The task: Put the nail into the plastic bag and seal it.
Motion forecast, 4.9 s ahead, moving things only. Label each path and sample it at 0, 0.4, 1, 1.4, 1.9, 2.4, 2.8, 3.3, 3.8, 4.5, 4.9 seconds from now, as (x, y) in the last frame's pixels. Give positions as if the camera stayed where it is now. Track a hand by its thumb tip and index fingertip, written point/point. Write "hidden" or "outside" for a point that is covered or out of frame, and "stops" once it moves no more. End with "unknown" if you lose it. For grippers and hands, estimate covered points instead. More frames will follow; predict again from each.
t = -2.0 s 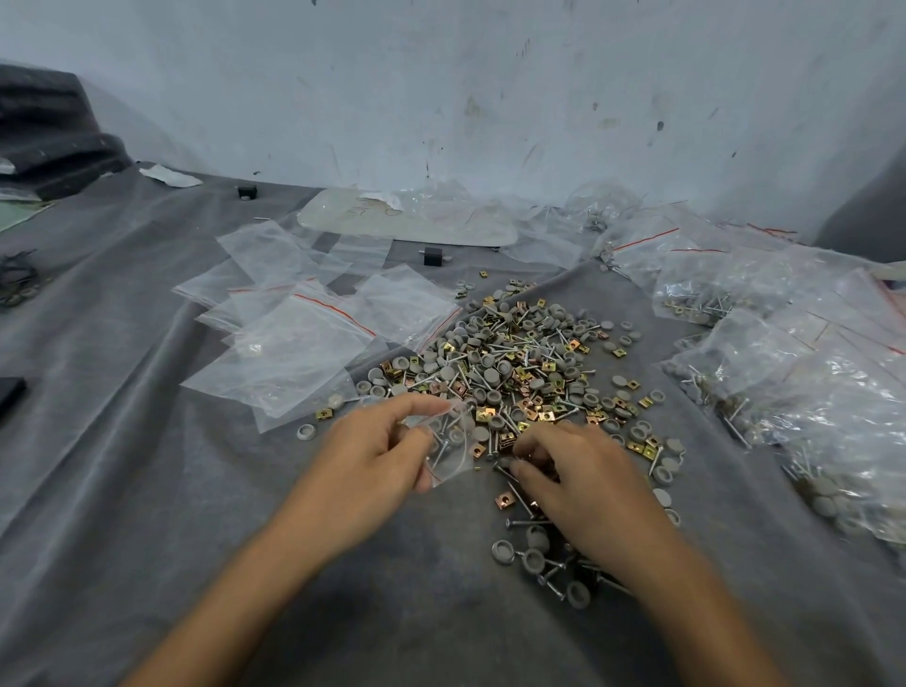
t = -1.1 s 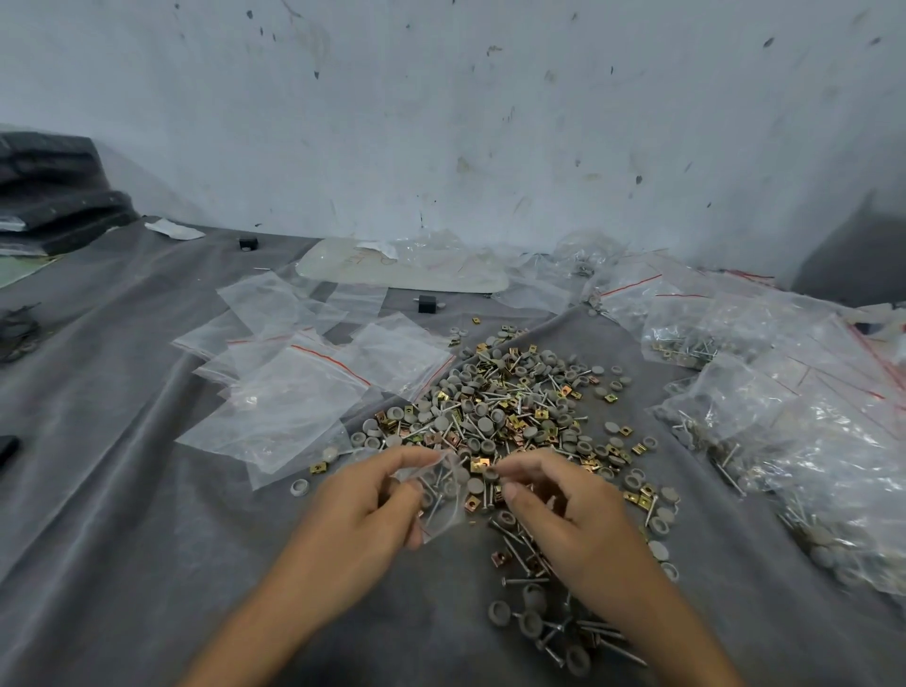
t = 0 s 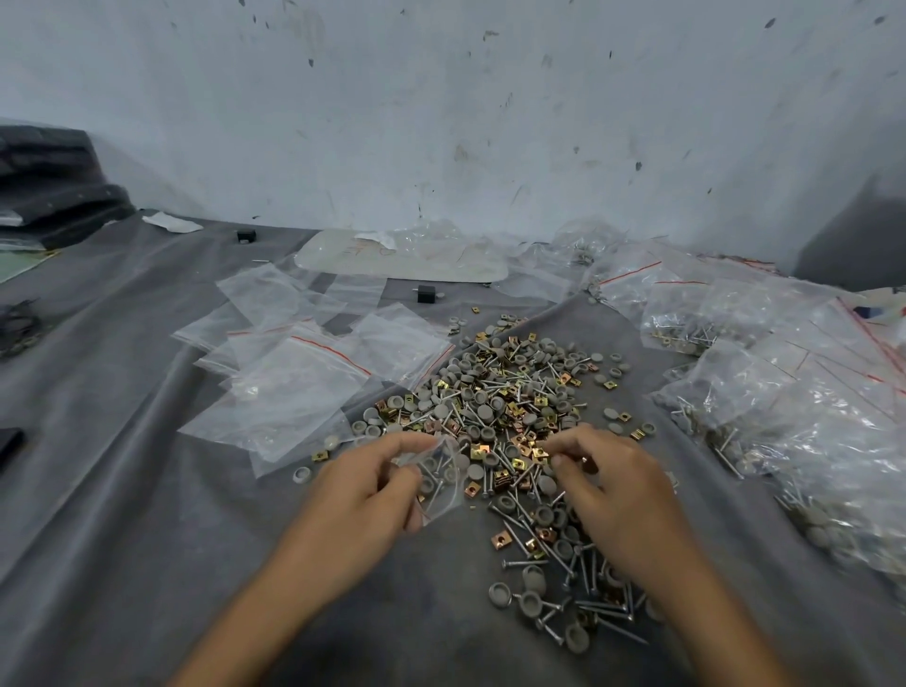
right hand: (554, 455)/(538, 449) (507, 490)/(502, 472) (511, 497)/(512, 493) (512, 507)/(529, 514) (462, 482)/(460, 484) (479, 477)/(489, 466) (498, 479)/(500, 475) (497, 494)/(514, 504) (499, 485)/(495, 486) (466, 474)/(452, 448) (529, 458)/(517, 445)

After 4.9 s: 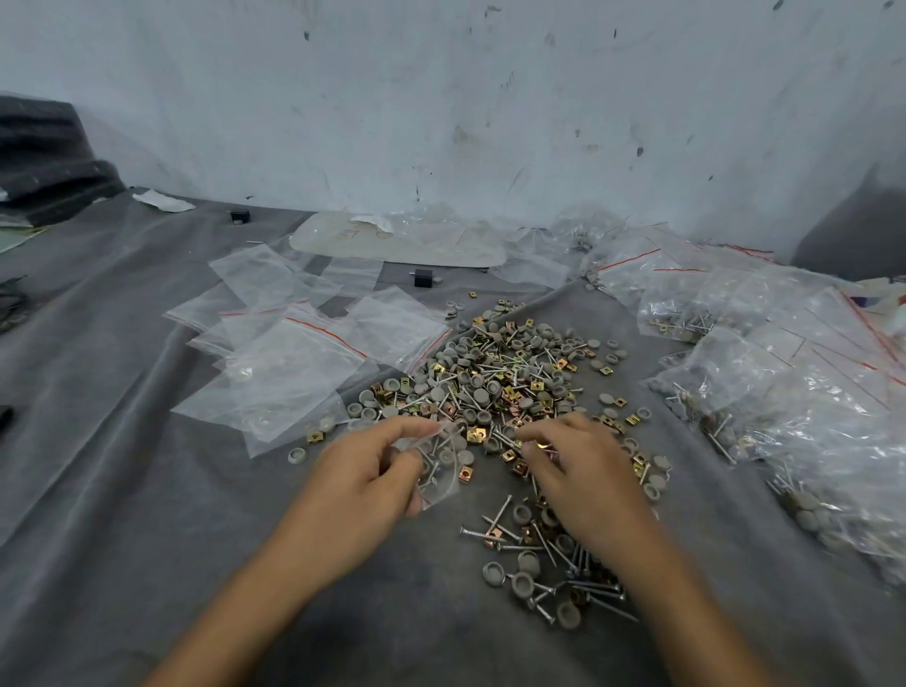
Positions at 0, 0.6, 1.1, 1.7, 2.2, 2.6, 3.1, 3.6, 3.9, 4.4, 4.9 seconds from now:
silver nail: hidden hidden hidden hidden hidden hidden hidden hidden hidden (557, 476) (491, 453)
right hand: (525, 441)/(513, 428) (500, 456)/(500, 450) (439, 471)/(433, 470) (449, 461)/(443, 448) (567, 431)/(557, 428) (585, 448)/(575, 457) (519, 436)/(520, 451) (550, 436)/(546, 435) (532, 464)/(541, 450) (555, 473)/(551, 473) (507, 450)/(501, 453)

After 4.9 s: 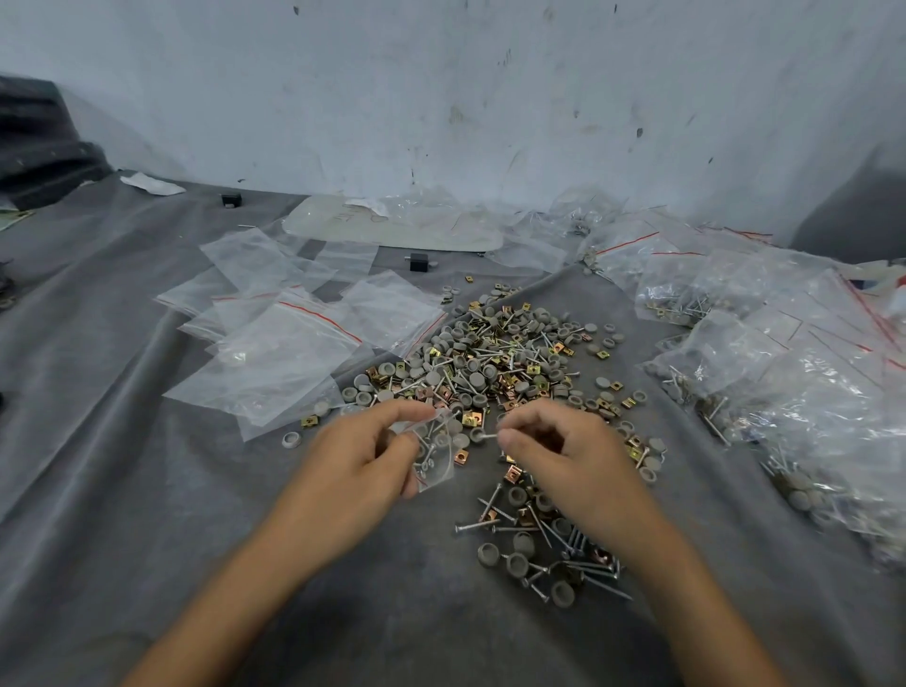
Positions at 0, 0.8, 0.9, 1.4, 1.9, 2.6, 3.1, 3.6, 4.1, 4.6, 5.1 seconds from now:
square copper clip nut: hidden hidden hidden hidden hidden hidden (495, 429) (473, 428) (478, 422) (464, 427) (451, 433)
left hand: (414, 430)/(442, 415) (409, 427)/(439, 404) (407, 426)/(436, 398) (403, 422)/(431, 395) (404, 421)/(431, 396) (405, 423)/(433, 395) (406, 421)/(433, 395) (402, 424)/(433, 394) (405, 423)/(434, 396) (404, 423)/(432, 395) (407, 427)/(436, 409)
right hand: (502, 432)/(497, 435) (495, 422)/(472, 410) (526, 405)/(509, 396) (531, 425)/(522, 422) (501, 463)/(506, 462) (525, 453)/(514, 456) (502, 418)/(481, 412) (480, 444)/(474, 397) (482, 443)/(472, 393) (469, 443)/(463, 409) (458, 440)/(459, 431)

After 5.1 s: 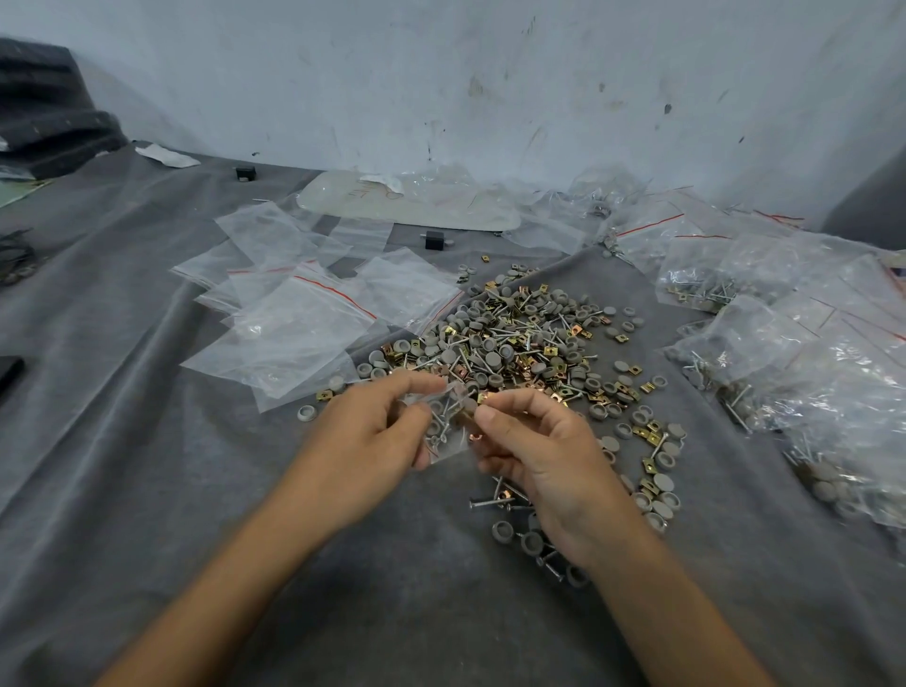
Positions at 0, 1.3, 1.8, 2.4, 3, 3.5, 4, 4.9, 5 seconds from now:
clear zip bag: (444, 424) (443, 421) (442, 424) (443, 422) (444, 423) (445, 423) (449, 462) (460, 402) (459, 401)
left hand: (424, 403)/(453, 386) (422, 400)/(452, 383) (424, 405)/(453, 388) (422, 402)/(451, 381) (423, 403)/(455, 380) (424, 402)/(453, 378) (461, 429)/(484, 417) (449, 388)/(434, 392) (444, 375)/(432, 378)
right hand: (475, 418)/(476, 409) (510, 431)/(515, 430) (492, 416)/(477, 397) (496, 424)/(495, 427) (498, 443)/(493, 442) (492, 502)/(492, 490) (466, 446)/(446, 430) (526, 365)/(506, 377) (514, 385)/(521, 350)

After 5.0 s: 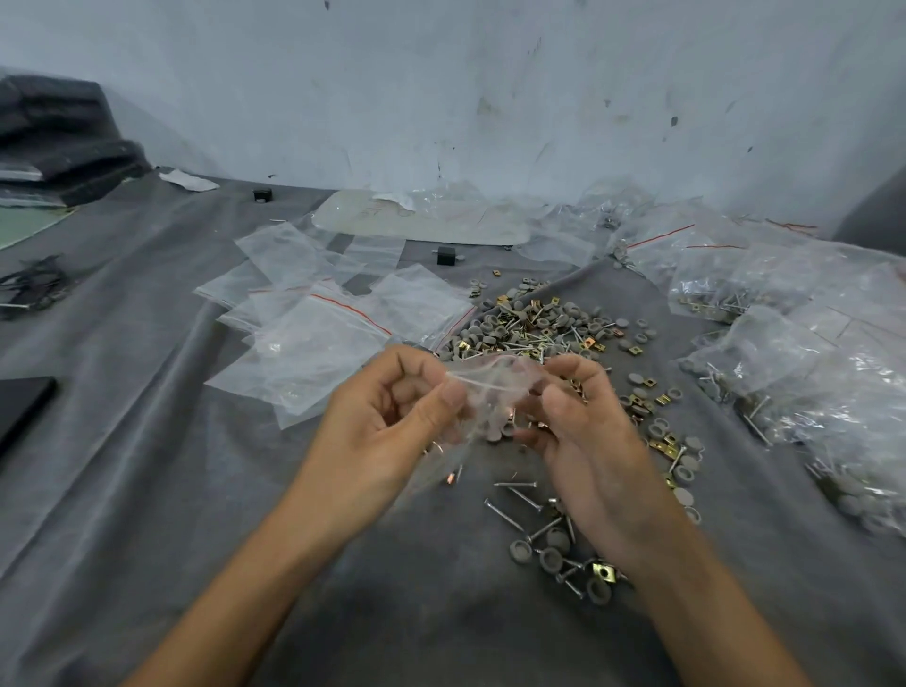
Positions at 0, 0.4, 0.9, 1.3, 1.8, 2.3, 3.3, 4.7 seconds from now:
clear zip bag: (477, 418) (483, 440) (481, 478) (489, 486) (479, 472) (474, 456) (480, 454) (889, 402)
left hand: (463, 392)/(450, 395) (451, 369)/(456, 377) (481, 397)/(486, 401) (497, 406)/(499, 410) (477, 395)/(480, 400) (442, 383)/(447, 394) (442, 385)/(462, 381) (317, 380)/(321, 372)
right hand: (531, 401)/(537, 366) (499, 431)/(485, 421) (491, 418)/(487, 405) (503, 422)/(501, 430) (517, 420)/(518, 424) (534, 400)/(531, 403) (551, 397)/(532, 405) (848, 412)/(850, 405)

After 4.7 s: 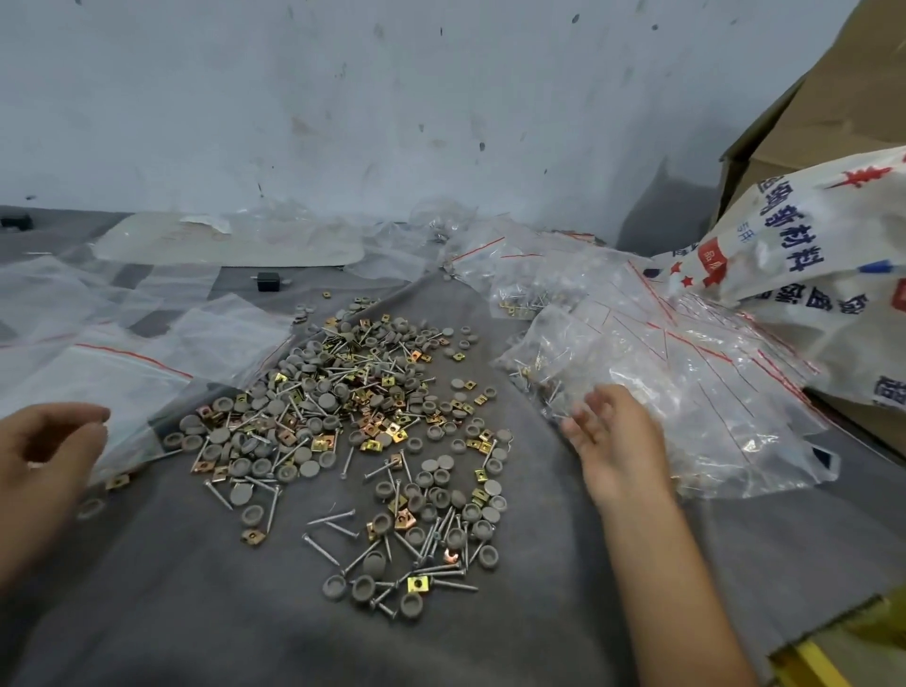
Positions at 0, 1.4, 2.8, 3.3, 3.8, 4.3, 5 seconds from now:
clear zip bag with red strip: (78, 397) (215, 467) (223, 435) (228, 470) (232, 464) (243, 467) (243, 463)
left hand: (83, 449)/(91, 439) (115, 425)/(143, 428) (170, 471)/(194, 413) (183, 472)/(226, 448) (188, 477)/(230, 436) (207, 493)/(240, 437) (219, 487)/(234, 450)
right hand: (599, 389)/(601, 382) (308, 443)/(273, 478) (286, 524)/(242, 476) (377, 424)/(357, 420) (329, 470)/(327, 461) (299, 475)/(298, 481) (315, 498)/(317, 479)

